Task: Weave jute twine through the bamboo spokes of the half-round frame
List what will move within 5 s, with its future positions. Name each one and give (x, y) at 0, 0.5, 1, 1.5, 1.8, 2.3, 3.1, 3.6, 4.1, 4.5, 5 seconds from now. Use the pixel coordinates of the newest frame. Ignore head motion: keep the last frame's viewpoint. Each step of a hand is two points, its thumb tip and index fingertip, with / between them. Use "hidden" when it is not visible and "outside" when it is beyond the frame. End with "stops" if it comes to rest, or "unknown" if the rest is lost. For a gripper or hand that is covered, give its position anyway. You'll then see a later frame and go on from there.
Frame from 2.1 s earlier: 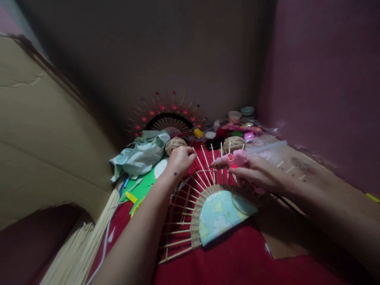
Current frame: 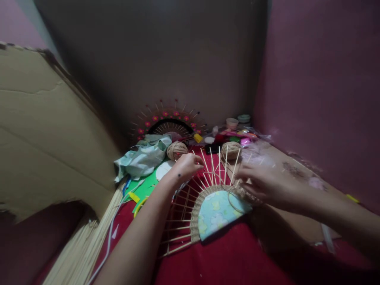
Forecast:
strand of jute twine: (211, 172) (207, 170) (208, 165) (209, 165) (209, 165) (208, 168) (210, 168) (215, 167) (217, 162) (212, 160) (214, 162)
left hand: (202, 166)/(204, 168) (201, 162)/(203, 164) (203, 164)/(211, 168) (204, 164)/(208, 168) (208, 165)/(206, 169) (206, 164)/(203, 171) (212, 170)/(206, 171) (211, 170)/(205, 173) (209, 169)/(205, 173) stops
right hand: (244, 185)/(240, 187) (213, 169)/(213, 172) (210, 166)/(211, 169) (209, 168)/(210, 169) (214, 169)/(210, 169) (214, 169)/(212, 168) (210, 168)/(212, 167) (226, 168)/(219, 167) (224, 143)/(223, 145) (210, 144)/(209, 144) (217, 142)/(216, 141)

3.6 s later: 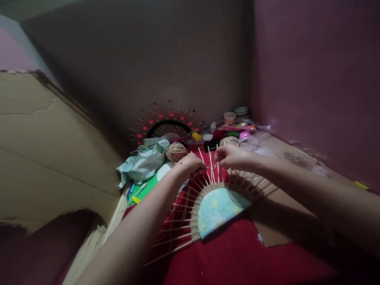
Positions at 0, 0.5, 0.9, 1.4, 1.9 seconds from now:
strand of jute twine: (212, 165) (214, 160) (210, 157) (211, 160) (217, 166)
right hand: (222, 165)/(216, 164) (220, 140)/(219, 142) (207, 142)/(207, 141) (214, 139)/(213, 138) (244, 170)/(245, 176)

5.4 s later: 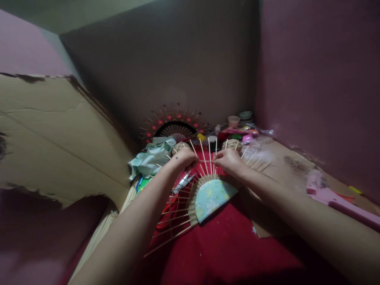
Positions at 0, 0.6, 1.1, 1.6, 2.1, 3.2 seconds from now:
half-round frame with bamboo spokes: (209, 184) (209, 184) (205, 174) (209, 185) (202, 180) (210, 183)

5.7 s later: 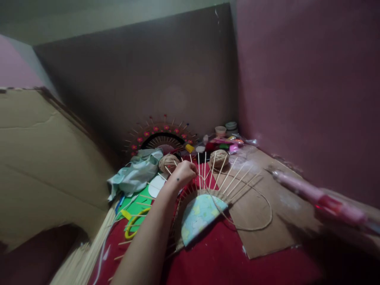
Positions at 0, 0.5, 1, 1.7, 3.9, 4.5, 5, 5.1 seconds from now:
pink hot glue gun: hidden (222, 162) (222, 165) (221, 169) hidden (292, 188) stops
strand of jute twine: (204, 180) (202, 178) (200, 176) (201, 177) (202, 177) (200, 172) stops

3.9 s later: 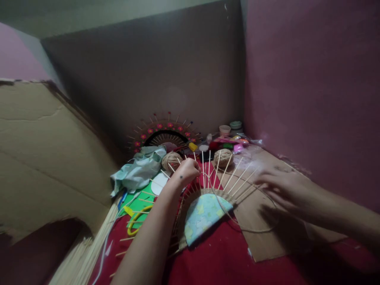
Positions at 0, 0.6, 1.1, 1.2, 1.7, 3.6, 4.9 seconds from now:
strand of jute twine: (207, 176) (204, 171) (205, 172) (206, 172) (204, 172) (213, 169) (213, 170)
left hand: (198, 175)/(201, 175) (198, 175)/(201, 175) (202, 173)/(202, 175) (203, 172)/(202, 175) (197, 167)/(200, 168) unknown
right hand: (264, 188)/(254, 188) (208, 170)/(209, 173) (211, 170)/(207, 171) (210, 170)/(207, 171) (212, 171)/(208, 172) (229, 173)/(224, 171) (229, 163)/(230, 166)

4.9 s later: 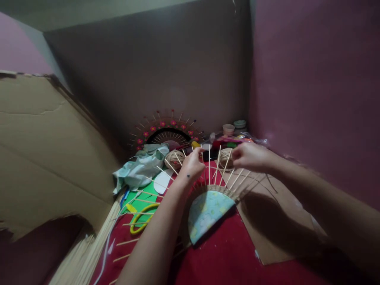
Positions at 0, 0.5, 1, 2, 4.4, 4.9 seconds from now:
pink hot glue gun: (316, 189) (316, 189) (316, 189) (316, 189) (270, 160) (250, 160)
left hand: (202, 166)/(205, 152) (204, 168)/(208, 165) (204, 168)/(208, 165) (203, 168)/(208, 167) (204, 163)/(207, 163) (204, 162)/(206, 163)
right hand: (235, 162)/(236, 165) (246, 171)/(246, 173) (248, 179)/(245, 182) (249, 181)/(244, 185) (260, 170)/(249, 172) (246, 168)/(253, 184)

